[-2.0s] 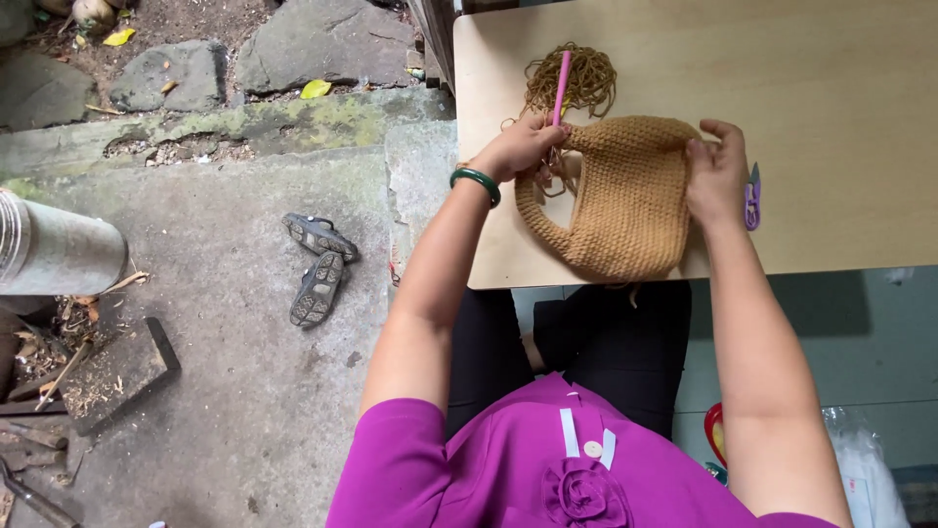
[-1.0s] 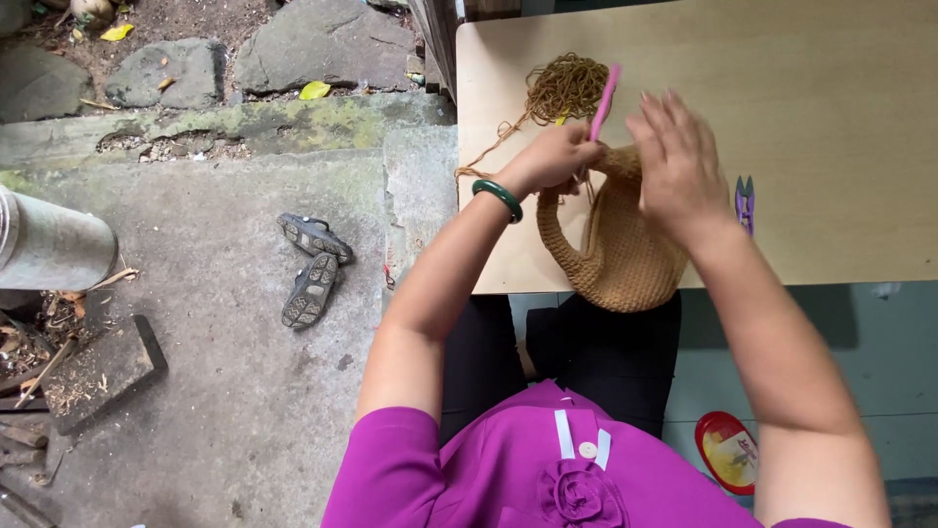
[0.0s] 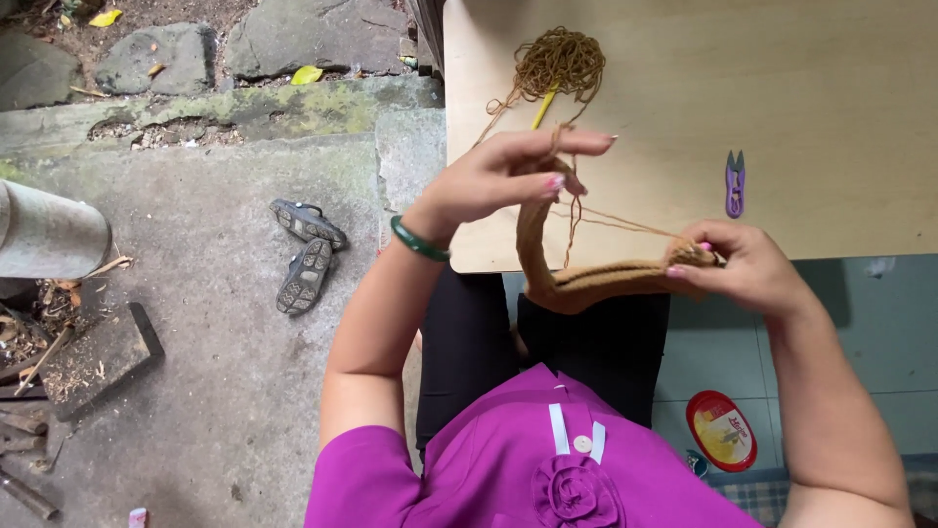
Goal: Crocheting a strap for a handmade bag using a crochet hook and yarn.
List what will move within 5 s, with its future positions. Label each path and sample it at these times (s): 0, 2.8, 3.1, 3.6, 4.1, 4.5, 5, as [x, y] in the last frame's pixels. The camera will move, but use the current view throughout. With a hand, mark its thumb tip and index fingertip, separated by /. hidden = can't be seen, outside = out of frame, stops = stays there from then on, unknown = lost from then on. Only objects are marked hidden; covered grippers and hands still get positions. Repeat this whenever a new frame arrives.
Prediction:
tan crocheted bag: [601, 282] [704, 268] [540, 391] [525, 392] [524, 374] [540, 374] [426, 412]
pink-handled crochet hook: [703, 249] [776, 300] [623, 352] [534, 359] [549, 366] [558, 353] [486, 376]
left hand: [564, 182]/[602, 141] [700, 266]/[768, 213] [556, 321]/[575, 343] [508, 352]/[509, 350] [531, 381]/[526, 343] [507, 356]/[522, 347] [470, 404]/[490, 402]
right hand: [671, 277]/[668, 262] [735, 328]/[791, 217] [614, 362]/[587, 305] [543, 353]/[517, 334] [555, 356]/[523, 328] [553, 347]/[535, 313] [477, 378]/[492, 334]

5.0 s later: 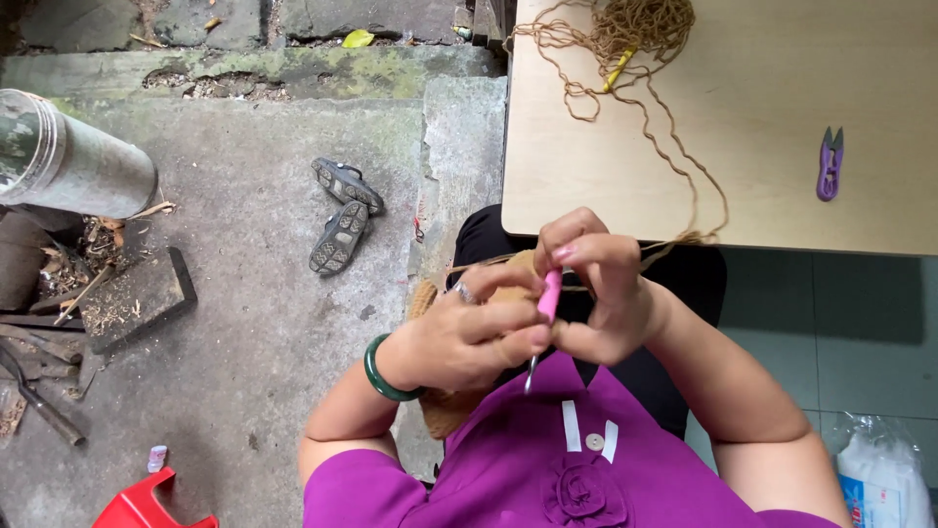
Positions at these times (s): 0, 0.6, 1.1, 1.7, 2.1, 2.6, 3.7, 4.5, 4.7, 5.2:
tan crocheted bag: [476, 337] [538, 307] [562, 319] [564, 317] [564, 318] [566, 320] [561, 318] [546, 308] stops
pink-handled crochet hook: [547, 305] [554, 276] [585, 282] [590, 277] [603, 274] [635, 280] [606, 284] [599, 265] [592, 258] [594, 258]
left hand: [523, 337]/[549, 332] [535, 285]/[538, 241] [568, 277]/[542, 178] [572, 275]/[540, 199] [572, 279]/[530, 188] [575, 282]/[547, 186] [579, 279]/[572, 190] [560, 271]/[565, 208] [558, 266]/[548, 182] [561, 268]/[528, 161]
right hand: [532, 312]/[563, 254] [544, 288]/[538, 262] [588, 268]/[574, 261] [593, 277]/[592, 251] [603, 278]/[599, 270] [635, 285]/[619, 281] [613, 283]/[595, 289] [596, 253]/[585, 230] [591, 245]/[579, 226] [576, 270]/[573, 229]

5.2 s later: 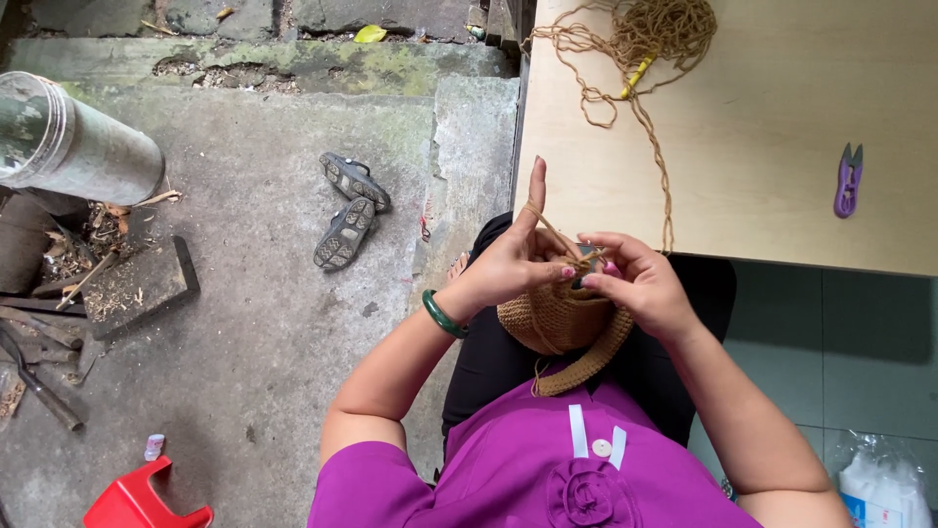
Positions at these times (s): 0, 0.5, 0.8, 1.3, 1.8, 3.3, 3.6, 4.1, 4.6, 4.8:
tan crocheted bag: [557, 315] [555, 312] [548, 311] [546, 322] [608, 287] [552, 317] [561, 323] [578, 330] [567, 324] [567, 327]
pink-handled crochet hook: [607, 265] [594, 268] [572, 264] [570, 271] [617, 360] [610, 284] [608, 297] [613, 307] stops
left hand: [575, 275]/[546, 165] [511, 190]/[524, 163] [495, 223]/[479, 233] [532, 277]/[538, 237] [568, 350]/[597, 329] [574, 285]/[581, 214] [583, 298]/[601, 232] [590, 305]/[593, 296] [586, 299]/[600, 252] [587, 301]/[589, 297]
right hand: [588, 277]/[587, 235] [570, 279]/[567, 272] [565, 270]/[551, 260] [557, 288]/[547, 267] [621, 345]/[616, 334] [614, 288]/[588, 266] [643, 311]/[602, 290] [652, 330]/[600, 295] [618, 308]/[594, 278] [616, 307]/[594, 282]

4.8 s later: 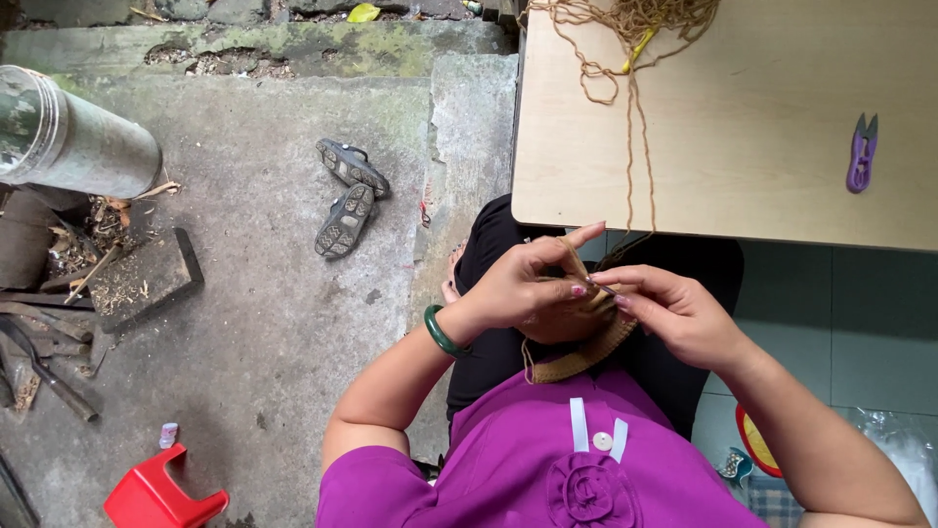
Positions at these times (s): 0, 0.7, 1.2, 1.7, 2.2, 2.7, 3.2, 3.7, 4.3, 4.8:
tan crocheted bag: [566, 317] [582, 317] [587, 322] [589, 327] [591, 321] [583, 316] [584, 318] [590, 316] [596, 304] [578, 312]
pink-handled crochet hook: [613, 295] [641, 296] [627, 293] [614, 291] [603, 288] [605, 284] [603, 283] [612, 279] [655, 301] [629, 278]
left hand: [585, 291]/[587, 286] [586, 290]/[595, 225] [572, 285]/[600, 250] [574, 289]/[601, 249] [579, 282]/[573, 241] [588, 289]/[541, 210] [588, 293]/[566, 203] [589, 290]/[591, 200] [592, 275]/[650, 221] [602, 295]/[623, 208]
right hand: [615, 296]/[593, 271] [643, 298]/[602, 281] [616, 302]/[587, 278] [615, 303]/[587, 282] [599, 290]/[594, 272] [603, 282]/[604, 266] [603, 289]/[595, 266] [619, 294]/[605, 264] [656, 297]/[617, 274] [635, 281]/[616, 259]

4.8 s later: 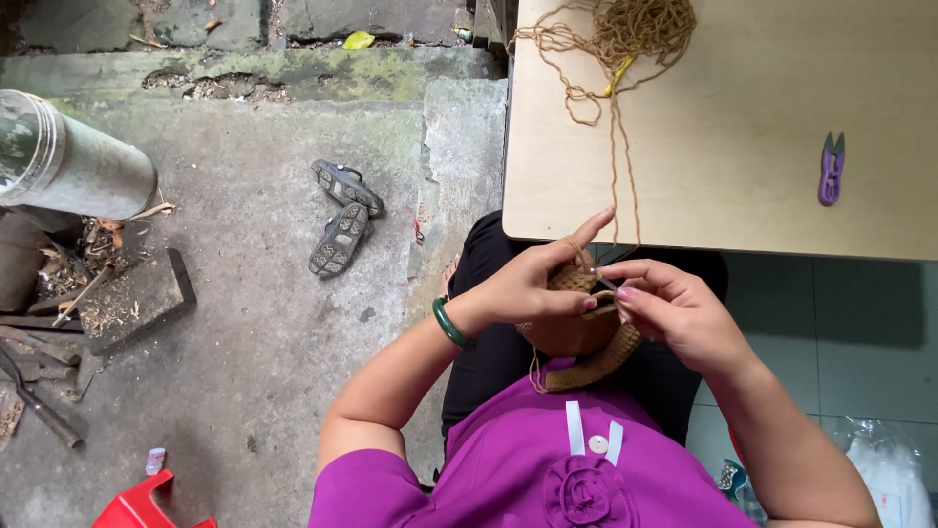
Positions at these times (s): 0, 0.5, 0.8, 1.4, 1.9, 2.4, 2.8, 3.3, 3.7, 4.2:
tan crocheted bag: [569, 326] [557, 326] [562, 324] [562, 330] [562, 336] [550, 336] [565, 331] [561, 353] [555, 352] [554, 346]
pink-handled crochet hook: [617, 292] [621, 294] [621, 292] [625, 296] [629, 299] [622, 322] [633, 348] [630, 307] [644, 307] [647, 331]
left hand: [592, 308]/[609, 225] [595, 286]/[605, 205] [597, 292]/[605, 209] [601, 292]/[610, 210] [595, 301]/[607, 224] [589, 316]/[605, 217] [605, 313]/[630, 236] [600, 315]/[606, 227] [590, 307]/[611, 243] [593, 325]/[634, 272]
right hand: [623, 295]/[604, 273] [621, 299]/[608, 264] [622, 292]/[608, 261] [627, 292]/[606, 268] [632, 308]/[613, 283] [624, 326]/[600, 286] [623, 310]/[615, 282] [633, 313]/[632, 304] [653, 317]/[645, 315] [654, 335]/[637, 310]

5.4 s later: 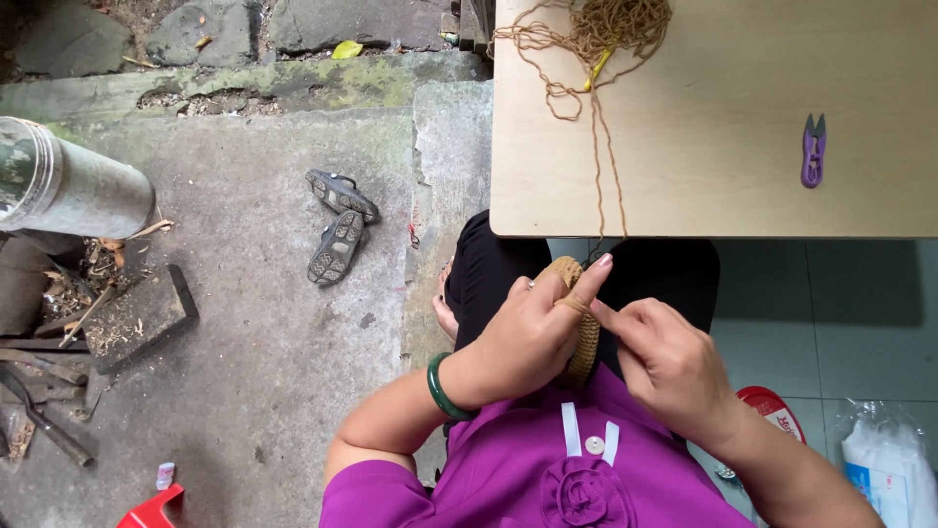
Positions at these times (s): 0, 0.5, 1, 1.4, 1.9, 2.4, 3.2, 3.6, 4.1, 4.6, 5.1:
tan crocheted bag: [564, 323] [561, 326] [543, 346] [543, 348] [529, 356] [520, 357] [522, 324] [519, 304] [532, 319] [533, 322] [518, 311]
pink-handled crochet hook: hidden [601, 298] [620, 320] [604, 306] [614, 300] [604, 323] [577, 311] [579, 308] [582, 304] [598, 300] [605, 307]
left hand: [577, 311]/[601, 262] [578, 303]/[574, 270] [578, 309]/[591, 291] [585, 313]/[593, 282] [569, 315]/[598, 260] [559, 328]/[576, 311] [565, 314]/[578, 279] [562, 301]/[578, 253] [570, 309]/[547, 229] [562, 303]/[562, 251] [581, 302]/[600, 245]
right hand: [627, 333]/[590, 302] [598, 306]/[595, 287] [621, 325]/[602, 301] [604, 304]/[598, 281] [624, 308]/[614, 305] [606, 325]/[582, 301] [619, 319]/[581, 310] [611, 323]/[583, 304] [583, 310]/[588, 282] [601, 313]/[587, 303] [606, 309]/[586, 277]

